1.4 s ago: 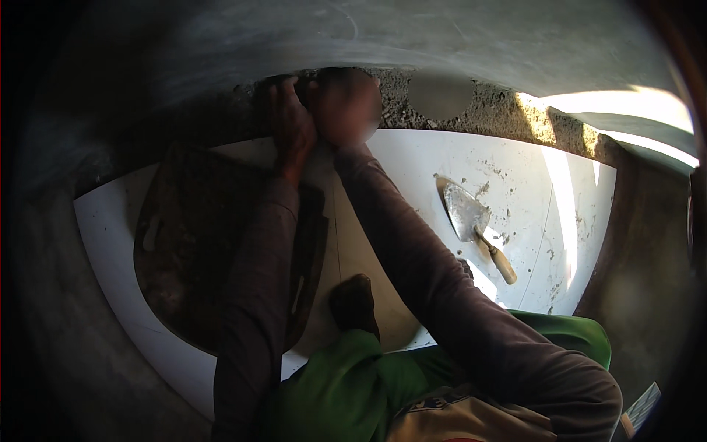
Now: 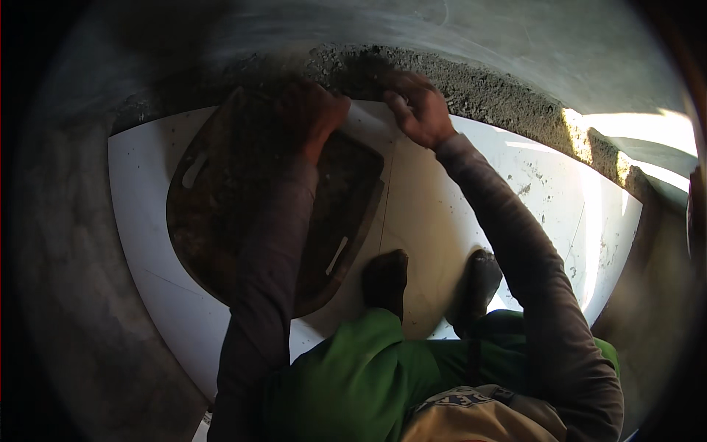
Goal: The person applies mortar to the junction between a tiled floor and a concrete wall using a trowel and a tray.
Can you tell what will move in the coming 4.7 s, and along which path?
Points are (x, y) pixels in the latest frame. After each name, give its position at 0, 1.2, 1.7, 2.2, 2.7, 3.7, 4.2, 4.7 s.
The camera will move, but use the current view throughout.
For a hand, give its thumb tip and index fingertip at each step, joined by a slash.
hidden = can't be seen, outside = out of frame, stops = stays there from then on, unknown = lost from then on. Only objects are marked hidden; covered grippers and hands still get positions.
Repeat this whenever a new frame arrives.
left hand: (341, 93)/(315, 82) (400, 97)/(373, 86) (423, 94)/(407, 86) (397, 83)/(373, 43) (388, 74)/(393, 47) (324, 151)/(312, 127) (409, 241)/(422, 191) (489, 335)/(517, 293)
right hand: (393, 99)/(388, 83) (485, 106)/(481, 90) (445, 93)/(445, 76) (428, 86)/(445, 63) (394, 62)/(409, 55) (343, 128)/(325, 112) (333, 94)/(325, 88) (348, 133)/(333, 117)

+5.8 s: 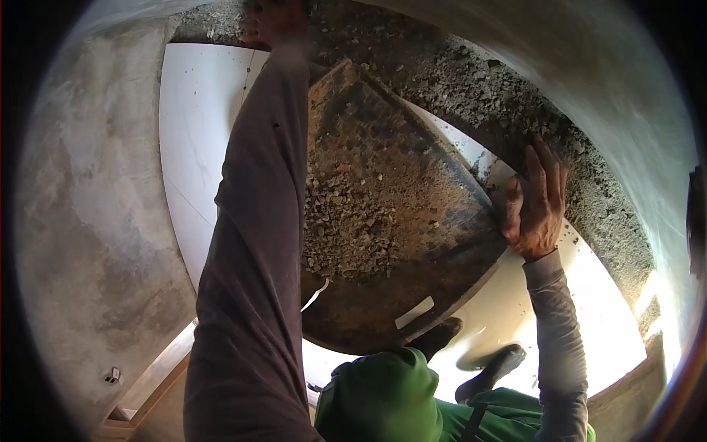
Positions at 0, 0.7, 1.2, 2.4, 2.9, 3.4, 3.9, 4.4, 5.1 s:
left hand: (283, 5)/(264, 15) (305, 0)/(285, 5) (257, 58)/(272, 61) (463, 310)/(464, 286) outside/(439, 420) (484, 329)/(484, 316) (488, 350)/(488, 334) outside (570, 371)/(569, 355)
right hand: (512, 182)/(530, 144) (527, 184)/(547, 148) (529, 228)/(551, 198) (599, 228)/(602, 212) (462, 368)/(469, 345) (572, 276)/(574, 255) (605, 275)/(603, 279) (416, 392)/(421, 370) (575, 349)/(585, 333)

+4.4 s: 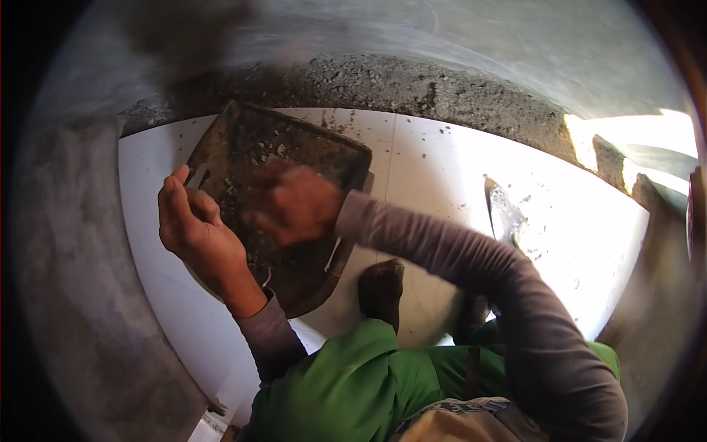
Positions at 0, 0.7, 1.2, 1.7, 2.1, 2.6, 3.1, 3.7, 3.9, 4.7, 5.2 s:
left hand: (178, 178)/(192, 166) (423, 145)/(419, 143) (448, 153)/(445, 154) (475, 171)/(468, 169) (452, 217)/(448, 211) (473, 285)/(465, 276) (486, 275)/(476, 263) (509, 284)/(499, 270) (489, 294)/(478, 279) (484, 279)/(474, 268) (482, 277)/(470, 263)
right hand: (267, 207)/(266, 191) (451, 157)/(435, 132) (459, 109)/(447, 97) (492, 117)/(482, 106) (499, 130)/(493, 120) (409, 178)/(399, 155) (568, 172)/(569, 157) (538, 168)/(536, 154) (509, 155)/(506, 142) (545, 159)/(546, 154) (571, 162)/(580, 146)

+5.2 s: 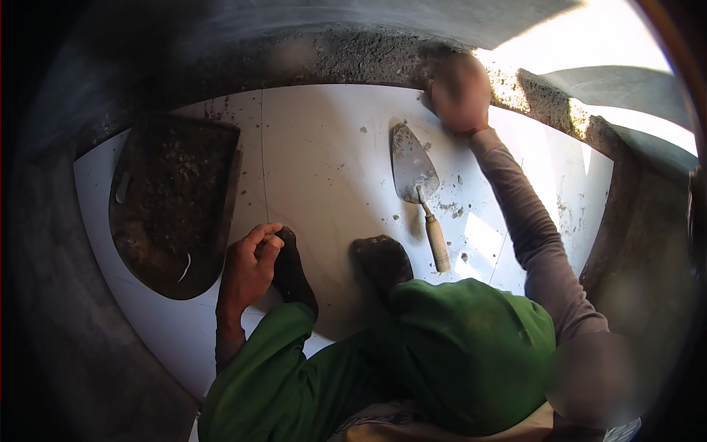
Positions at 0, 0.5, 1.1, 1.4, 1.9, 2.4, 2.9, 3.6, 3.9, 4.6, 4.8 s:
wooden-handled trowel: (419, 188) (419, 188) (419, 188) (419, 188) (419, 188) (419, 188) (421, 171) (422, 71) (429, 74) (453, 83) (462, 83)
left hand: (277, 241)/(278, 227) (282, 242)/(282, 229) (262, 266)/(268, 253) (278, 249)/(285, 244) (287, 230)/(290, 224) (293, 222)/(295, 216) (305, 210)/(307, 215) (286, 227)/(289, 228) (289, 226)/(292, 227) (294, 230)/(298, 230) (297, 229)/(298, 230)
right hand: (427, 84)/(441, 62) (397, 75)/(400, 60) (382, 68)/(393, 71) (186, 164)/(204, 149) (450, 89)/(454, 82) (438, 71)/(434, 62) (438, 216)/(445, 205) (455, 96)/(465, 94) (463, 98)/(473, 99) (486, 109)/(498, 112) (491, 109)/(502, 112)

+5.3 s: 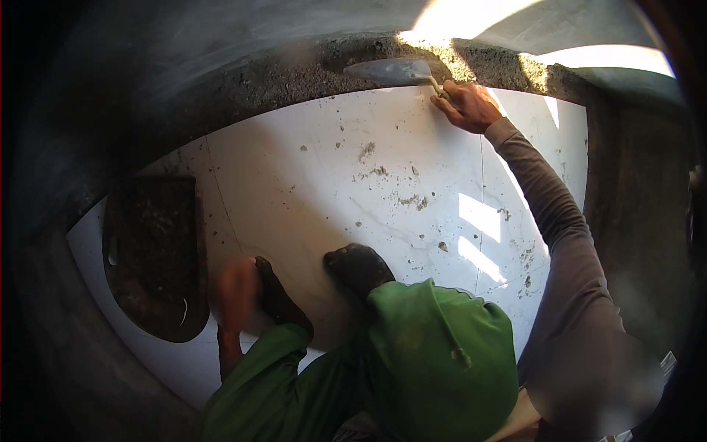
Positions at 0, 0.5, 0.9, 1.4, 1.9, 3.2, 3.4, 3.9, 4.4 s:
wooden-handled trowel: (409, 74) (422, 82) (431, 80) (451, 83) (462, 65) (467, 80) (427, 75) (337, 75) (299, 152)
left hand: (245, 262)/(250, 261) (251, 264)/(256, 263) (252, 266)/(257, 265) (253, 263)/(258, 262) (255, 262)/(260, 262) (256, 269)/(260, 268) (258, 269)/(262, 266) (236, 281)/(240, 278) (225, 311)/(237, 304)
right hand: (435, 94)/(453, 99) (452, 99)/(468, 103) (456, 102)/(469, 102) (476, 101)/(485, 100) (485, 95)/(492, 96) (482, 102)/(494, 101) (459, 95)/(472, 93) (376, 94)/(393, 90) (338, 179)/(358, 174)

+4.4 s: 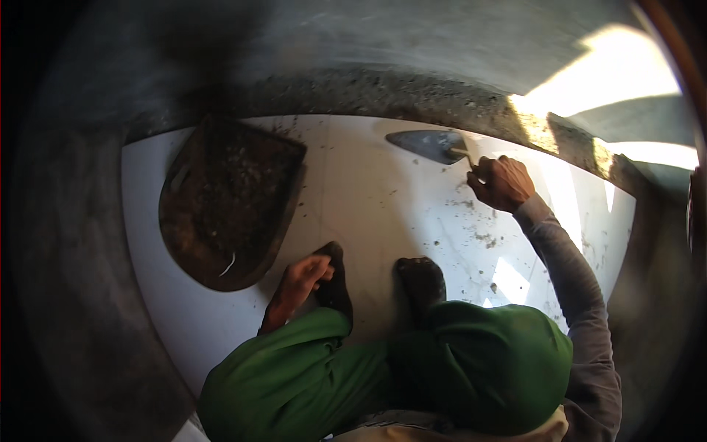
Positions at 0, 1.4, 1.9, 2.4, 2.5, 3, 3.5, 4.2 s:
brown scoop-shaped tray: (230, 201) (331, 203) (350, 216) (371, 232) (384, 237) (453, 254) (478, 211) (541, 232)
wooden-handled trowel: (444, 148) (553, 238) (424, 312) (476, 299) (477, 297) (480, 296) (500, 312) (517, 308)
left hand: (320, 260)/(326, 261) (236, 252)/(238, 210) (279, 285)/(277, 251) (329, 300)/(331, 268) (344, 307)/(349, 277) (420, 321)/(423, 308) (475, 236)/(474, 225) (539, 330)/(541, 330)
right hand: (475, 175)/(487, 177) (551, 291)/(562, 299) (420, 327)/(423, 329) (465, 309)/(458, 313) (464, 308)/(459, 311) (465, 308)/(460, 307) (489, 323)/(485, 323) (510, 326)/(509, 329)

